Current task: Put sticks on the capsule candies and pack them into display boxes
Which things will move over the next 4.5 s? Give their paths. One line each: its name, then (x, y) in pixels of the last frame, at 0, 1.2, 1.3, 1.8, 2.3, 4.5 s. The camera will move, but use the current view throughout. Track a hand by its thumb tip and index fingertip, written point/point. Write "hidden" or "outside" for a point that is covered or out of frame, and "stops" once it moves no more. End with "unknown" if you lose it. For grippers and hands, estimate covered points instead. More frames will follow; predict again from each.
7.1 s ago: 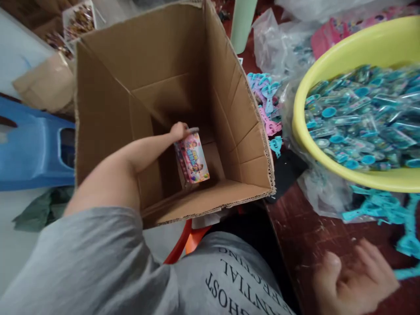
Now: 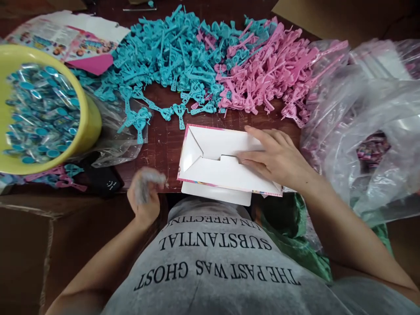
pink display box with printed header and white interior: (226, 161) (215, 157) (215, 156) (221, 134) (224, 136) (234, 140)
right hand: (243, 160)/(236, 155) (219, 146)/(233, 132) (221, 147)/(234, 135) (260, 137)/(264, 134) (249, 142)/(267, 138) (232, 165)/(235, 158)

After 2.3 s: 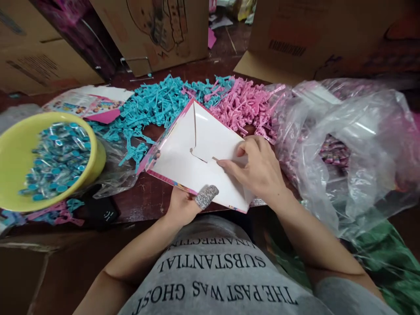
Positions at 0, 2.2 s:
pink display box with printed header and white interior: (200, 157) (220, 161)
left hand: (218, 189)/(205, 159) (204, 182)/(206, 178)
right hand: (219, 160)/(235, 156) (222, 183)/(225, 177)

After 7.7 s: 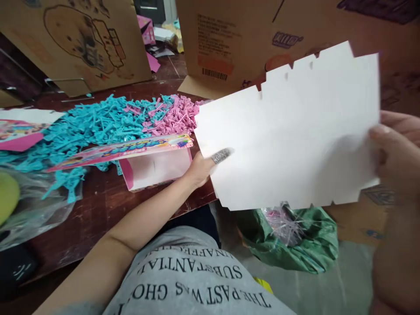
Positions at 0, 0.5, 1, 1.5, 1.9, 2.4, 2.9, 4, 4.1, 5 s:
pink display box with printed header and white interior: (150, 160) (150, 160) (150, 160) (150, 160) (138, 164) (120, 159) stops
pink and white cardboard insert: (289, 136) (253, 145) (258, 144) (286, 142) (302, 164) (204, 192) (223, 196) (206, 200) (206, 199) (202, 172)
left hand: (230, 151)/(228, 144) (224, 154)/(213, 143) (228, 152)/(215, 137) (240, 128)/(223, 102) (190, 178)/(193, 169) (180, 209)/(183, 209) (189, 197)/(194, 198) (172, 206)/(173, 208) (172, 207)/(173, 209) unknown
right hand: (372, 121)/(363, 118) (287, 161)/(288, 157) (288, 165)/(287, 164) (306, 186)/(308, 181) (314, 203)/(318, 188) (220, 233)/(220, 216) unknown

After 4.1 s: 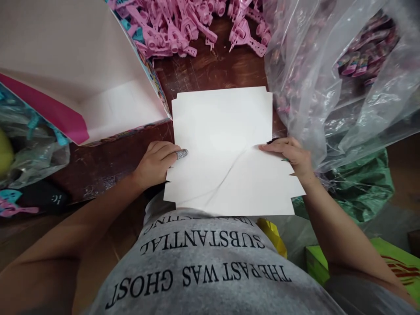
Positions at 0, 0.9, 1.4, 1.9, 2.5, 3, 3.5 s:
pink and white cardboard insert: (226, 153) (225, 111) (355, 18) (257, 139) (240, 126) (237, 129) (243, 96)
right hand: (267, 158)/(261, 147) (267, 128)/(280, 117) (305, 138)/(284, 154) (288, 157)/(287, 143) (287, 155)/(276, 145) (283, 150)/(270, 143) (278, 120)/(287, 130)

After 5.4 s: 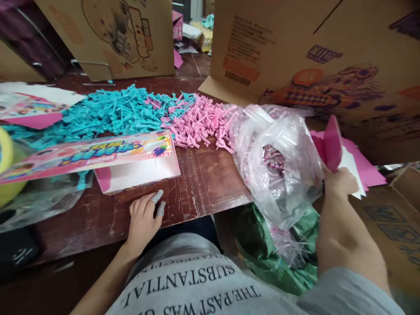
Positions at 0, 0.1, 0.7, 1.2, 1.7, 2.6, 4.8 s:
pink and white cardboard insert: (333, 144) (324, 144) (397, 122) (208, 176) (162, 241) (148, 203) (121, 198)
pink and white cardboard insert sheets: (351, 168) (345, 165) (333, 172) (333, 172) (333, 172) hidden hidden
left hand: (160, 204)/(162, 192) (162, 203)/(164, 193) (194, 196)/(197, 187) (202, 201)/(196, 189) (130, 252)/(135, 222) (126, 179)/(129, 175) (118, 165)/(133, 176)
right hand: (324, 151)/(339, 170) (322, 152)/(333, 169) (361, 162)/(366, 175) (223, 225)/(224, 215) (189, 239)/(176, 232) (162, 171)/(166, 165) (104, 163)/(125, 169)

